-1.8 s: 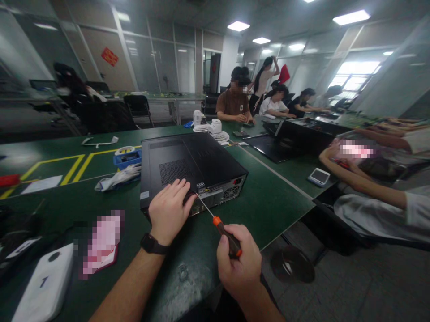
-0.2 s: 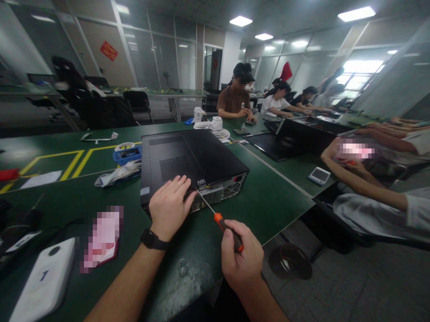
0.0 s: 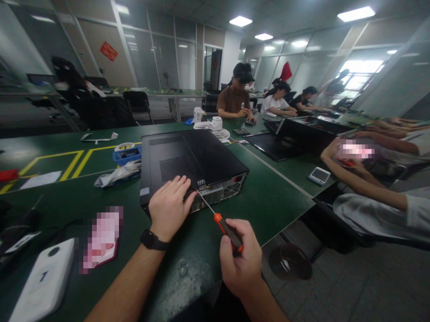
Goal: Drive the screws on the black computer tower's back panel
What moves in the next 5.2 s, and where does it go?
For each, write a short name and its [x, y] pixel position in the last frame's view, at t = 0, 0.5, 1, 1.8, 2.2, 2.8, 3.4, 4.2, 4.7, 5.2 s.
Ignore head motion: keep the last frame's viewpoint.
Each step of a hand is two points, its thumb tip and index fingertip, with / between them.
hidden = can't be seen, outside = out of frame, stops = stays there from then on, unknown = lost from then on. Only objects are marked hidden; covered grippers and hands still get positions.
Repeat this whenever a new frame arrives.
right hand: [228, 233]/[225, 222] [229, 232]/[225, 224] [229, 231]/[226, 222] [231, 232]/[227, 222] [229, 232]/[226, 222] [229, 231]/[227, 223] [230, 226]/[228, 219] [230, 223]/[228, 216] [229, 228]/[227, 221] [229, 229]/[228, 221]

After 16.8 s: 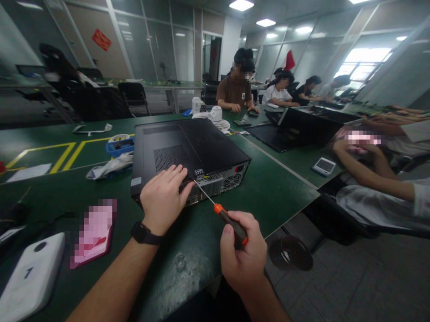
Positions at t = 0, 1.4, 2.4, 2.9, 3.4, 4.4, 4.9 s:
orange and black screwdriver: [219, 209] [220, 209] [220, 210] [236, 212] [259, 197] [249, 198] [249, 198]
right hand: [230, 225]/[228, 215] [230, 222]/[228, 213] [227, 227]/[229, 214] [241, 231]/[245, 220] [244, 207]/[248, 201] [241, 205]/[242, 203] [241, 205]/[244, 203]

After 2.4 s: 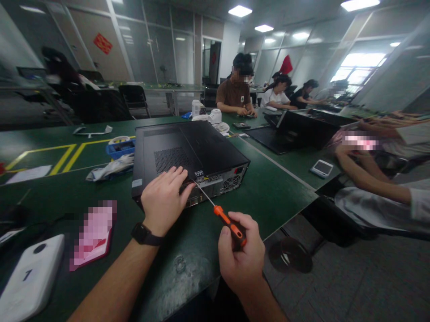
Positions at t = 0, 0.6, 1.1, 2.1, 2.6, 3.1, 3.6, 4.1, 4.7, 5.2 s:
orange and black screwdriver: [219, 211] [235, 213] [257, 199] [248, 199] [248, 199] [254, 199] [244, 202] [224, 214] [222, 213] [220, 212]
right hand: [226, 228]/[228, 215] [240, 232]/[244, 221] [243, 209]/[247, 203] [240, 207]/[241, 205] [240, 206]/[243, 204] [251, 208]/[253, 205] [252, 224]/[260, 213] [234, 232]/[238, 222] [230, 231]/[235, 220] [229, 231]/[229, 219]

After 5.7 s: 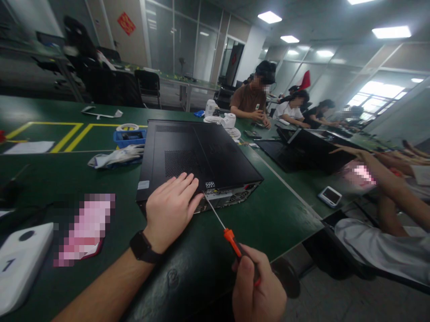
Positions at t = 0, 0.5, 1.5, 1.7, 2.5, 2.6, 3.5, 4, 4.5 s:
left hand: [200, 193]/[200, 181] [200, 193]/[199, 181] [200, 194]/[199, 181] [200, 194]/[199, 181] [200, 194]/[199, 181] [199, 195]/[198, 181] [169, 213]/[172, 195] [195, 220]/[195, 209] [209, 197]/[204, 202]
right hand: [243, 257]/[238, 245] [242, 258]/[243, 246] [242, 254]/[240, 243] [237, 257]/[239, 246] [244, 256]/[242, 245] [247, 258]/[244, 246] [238, 239]/[235, 241] [241, 239]/[238, 241] [245, 241]/[240, 242]

